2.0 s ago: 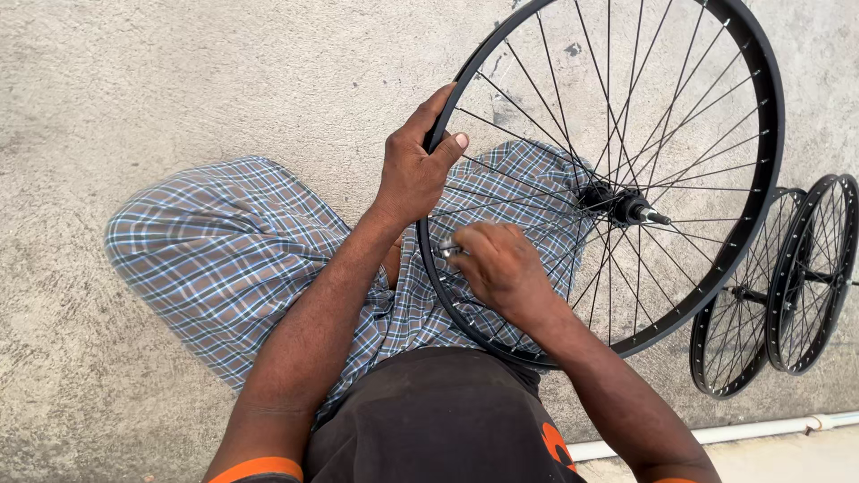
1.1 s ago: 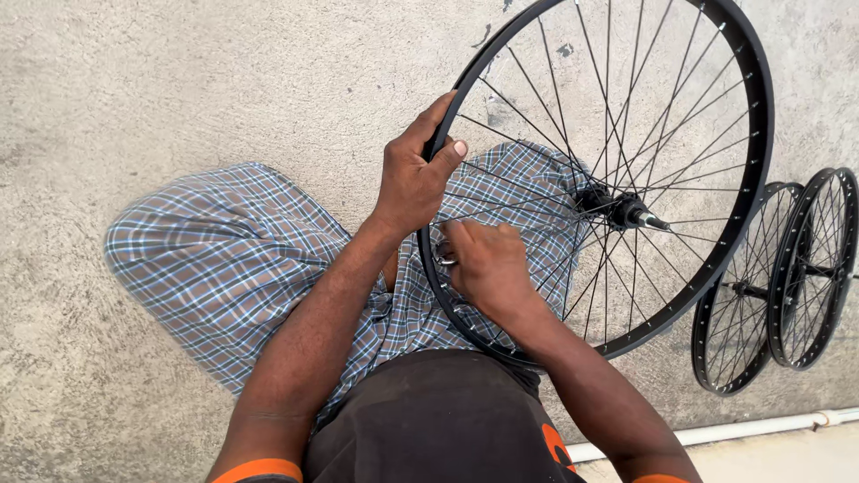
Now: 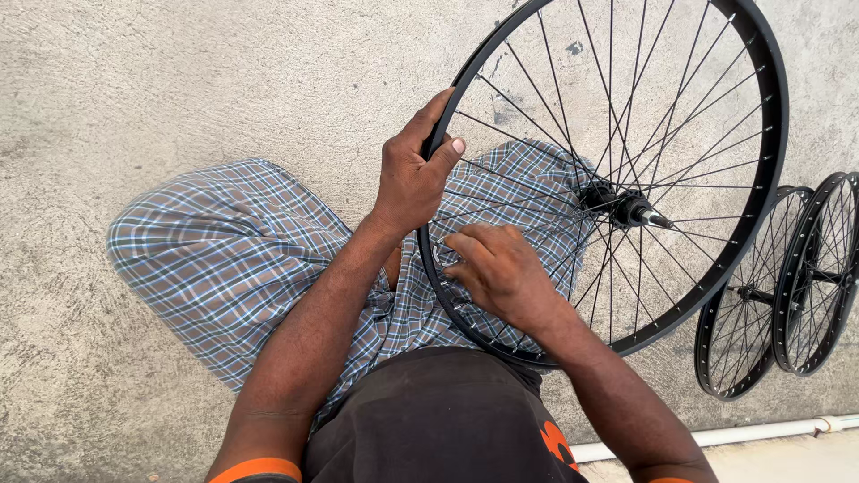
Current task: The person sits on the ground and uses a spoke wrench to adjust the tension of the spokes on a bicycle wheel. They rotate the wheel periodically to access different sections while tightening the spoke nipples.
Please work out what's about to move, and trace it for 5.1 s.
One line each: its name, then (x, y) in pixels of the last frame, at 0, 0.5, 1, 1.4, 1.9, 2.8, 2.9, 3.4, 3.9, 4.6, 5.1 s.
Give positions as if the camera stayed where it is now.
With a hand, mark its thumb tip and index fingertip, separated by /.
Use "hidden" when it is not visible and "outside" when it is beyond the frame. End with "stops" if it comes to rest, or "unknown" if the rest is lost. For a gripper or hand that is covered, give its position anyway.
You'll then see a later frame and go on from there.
round silver spoke wrench: (451, 255) (448, 263) (452, 238) (443, 245) (444, 261) (438, 264) (447, 267) (483, 240) (458, 260) stops
left hand: (462, 145)/(450, 93) (467, 131)/(453, 71) (454, 139)/(442, 85) (458, 135)/(444, 81) (458, 135)/(445, 79) (455, 136)/(439, 81) (457, 135)/(441, 82) (461, 143)/(442, 88) (472, 146)/(458, 86) stops
right hand: (448, 272)/(449, 243) (452, 279)/(454, 267) (457, 250)/(456, 238) (444, 255)/(436, 235) (450, 282)/(441, 246) (445, 280)/(437, 249) (449, 285)/(443, 258) (492, 258)/(488, 251) (467, 263)/(460, 235) (463, 286)/(470, 279) (465, 279)/(476, 265)

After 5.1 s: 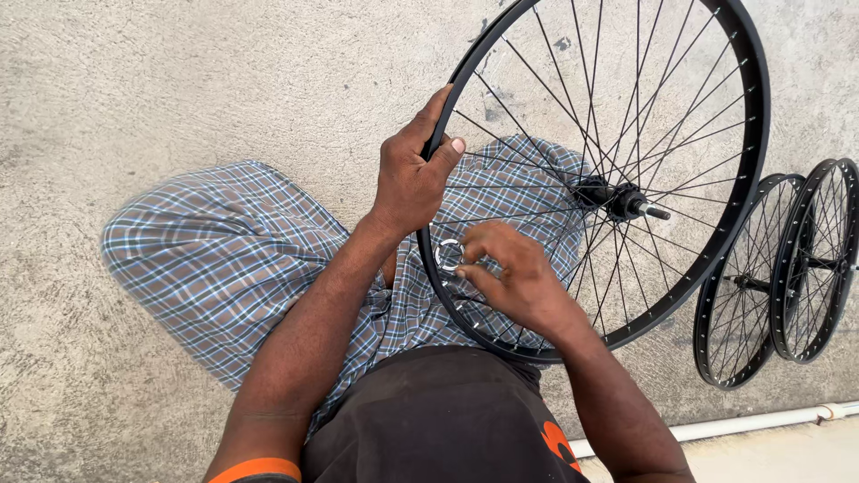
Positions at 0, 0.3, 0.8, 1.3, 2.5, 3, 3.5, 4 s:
left hand: (458, 142)/(445, 88) (454, 135)/(436, 76) (450, 134)/(436, 80) (449, 133)/(434, 82) (436, 137)/(421, 93) (440, 136)/(425, 90) (445, 133)/(426, 79) (450, 142)/(429, 89)
right hand: (460, 274)/(470, 259) (452, 284)/(444, 247) (448, 251)/(447, 242) (447, 253)/(442, 236) (442, 271)/(435, 230) (437, 273)/(443, 258) (442, 273)/(443, 256) (446, 247)/(443, 235)

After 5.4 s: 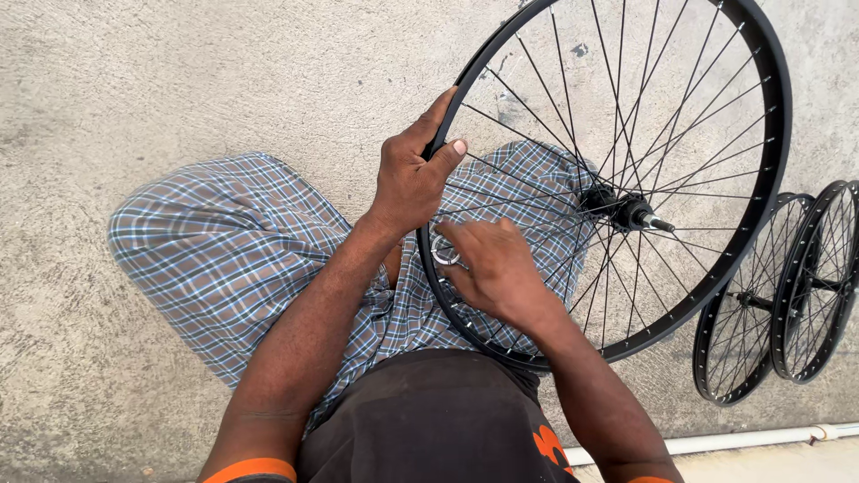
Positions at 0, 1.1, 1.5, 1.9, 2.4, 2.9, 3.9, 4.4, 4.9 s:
round silver spoke wrench: (444, 250) (455, 235) (441, 243) (437, 249) (442, 245) (443, 245) (446, 247) (442, 254) (446, 268)
left hand: (465, 144)/(451, 92) (459, 136)/(445, 76) (459, 140)/(444, 85) (457, 141)/(442, 87) (458, 142)/(443, 90) (460, 141)/(443, 89) (460, 143)/(444, 91) (457, 143)/(441, 91) (457, 134)/(446, 76)
right hand: (451, 270)/(446, 231) (457, 255)/(459, 241) (447, 245)/(439, 233) (447, 257)/(444, 230) (447, 260)/(441, 247) (450, 264)/(448, 254) (439, 257)/(452, 243) (444, 251)/(437, 231) (446, 291)/(451, 278)

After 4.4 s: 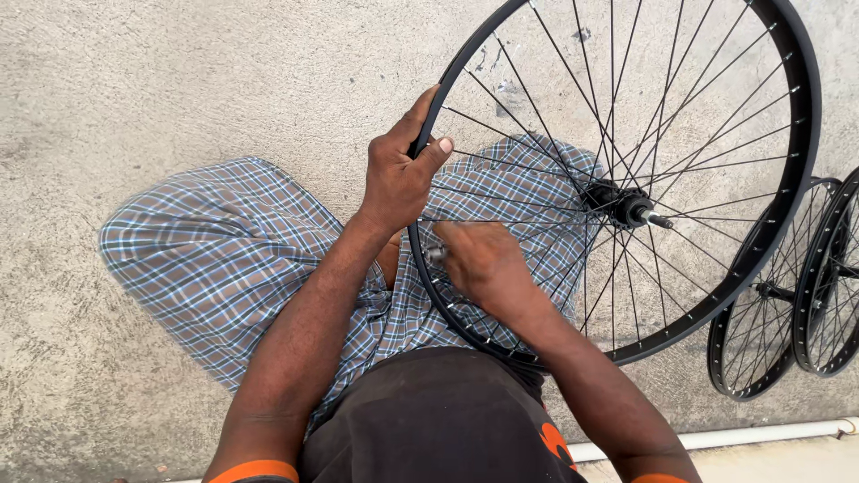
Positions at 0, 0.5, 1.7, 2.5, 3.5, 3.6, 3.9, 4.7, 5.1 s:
round silver spoke wrench: (439, 254) (444, 268) (448, 264) (449, 264) (451, 266) (452, 268) (452, 265) (445, 250) (442, 249)
left hand: (450, 140)/(432, 86) (449, 131)/(436, 71) (460, 143)/(445, 86) (462, 145)/(450, 89) (467, 149)/(455, 91) (465, 147)/(452, 90) (463, 145)/(451, 88) (458, 134)/(442, 73) (446, 136)/(432, 84)
right hand: (441, 250)/(434, 231) (444, 291)/(448, 279) (456, 283)/(461, 272) (455, 287)/(456, 272) (468, 268)/(452, 244) (466, 282)/(449, 249) (448, 286)/(450, 265) (440, 252)/(444, 220) (446, 256)/(447, 239)

